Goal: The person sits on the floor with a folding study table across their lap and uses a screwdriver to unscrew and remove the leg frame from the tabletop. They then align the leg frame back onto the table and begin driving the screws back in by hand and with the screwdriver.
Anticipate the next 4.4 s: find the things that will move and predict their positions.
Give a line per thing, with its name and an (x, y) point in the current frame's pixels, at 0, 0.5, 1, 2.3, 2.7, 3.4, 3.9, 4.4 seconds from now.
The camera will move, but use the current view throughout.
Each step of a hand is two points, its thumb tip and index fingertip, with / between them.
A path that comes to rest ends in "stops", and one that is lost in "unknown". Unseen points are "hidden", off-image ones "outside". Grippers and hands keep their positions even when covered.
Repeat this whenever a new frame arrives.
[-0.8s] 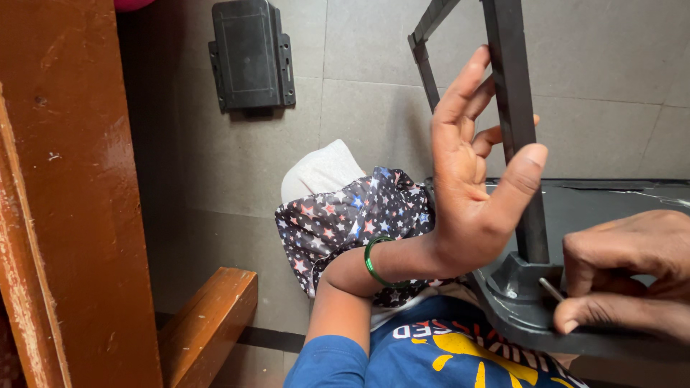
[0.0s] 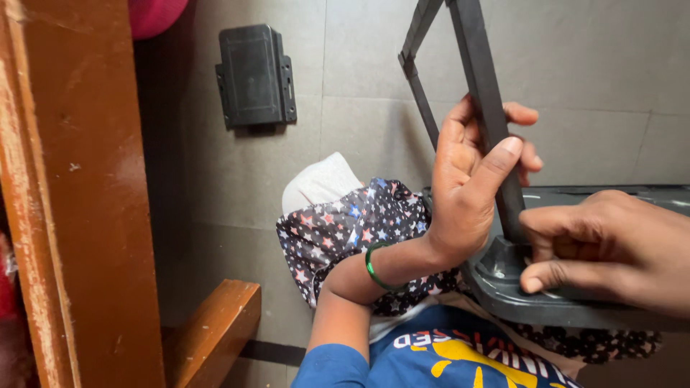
small silver screw: hidden hidden (540, 255) (538, 259) (551, 274) (541, 253) stops
black folding table leg frame: (484, 92) (492, 88) (488, 81) (491, 79) stops
left hand: (510, 144)/(495, 108) (516, 146)/(500, 112) (515, 134)/(499, 103) (519, 139)/(505, 109) (523, 139)/(507, 108) (522, 137)/(507, 107) (521, 131)/(506, 101) (517, 131)/(510, 99)
right hand: (538, 282)/(567, 268) (560, 296)/(562, 269) (577, 288)/(555, 260) (569, 287)/(548, 265) (575, 278)/(544, 261) (572, 288)/(535, 260) (560, 265)/(540, 250) (556, 276)/(564, 268)

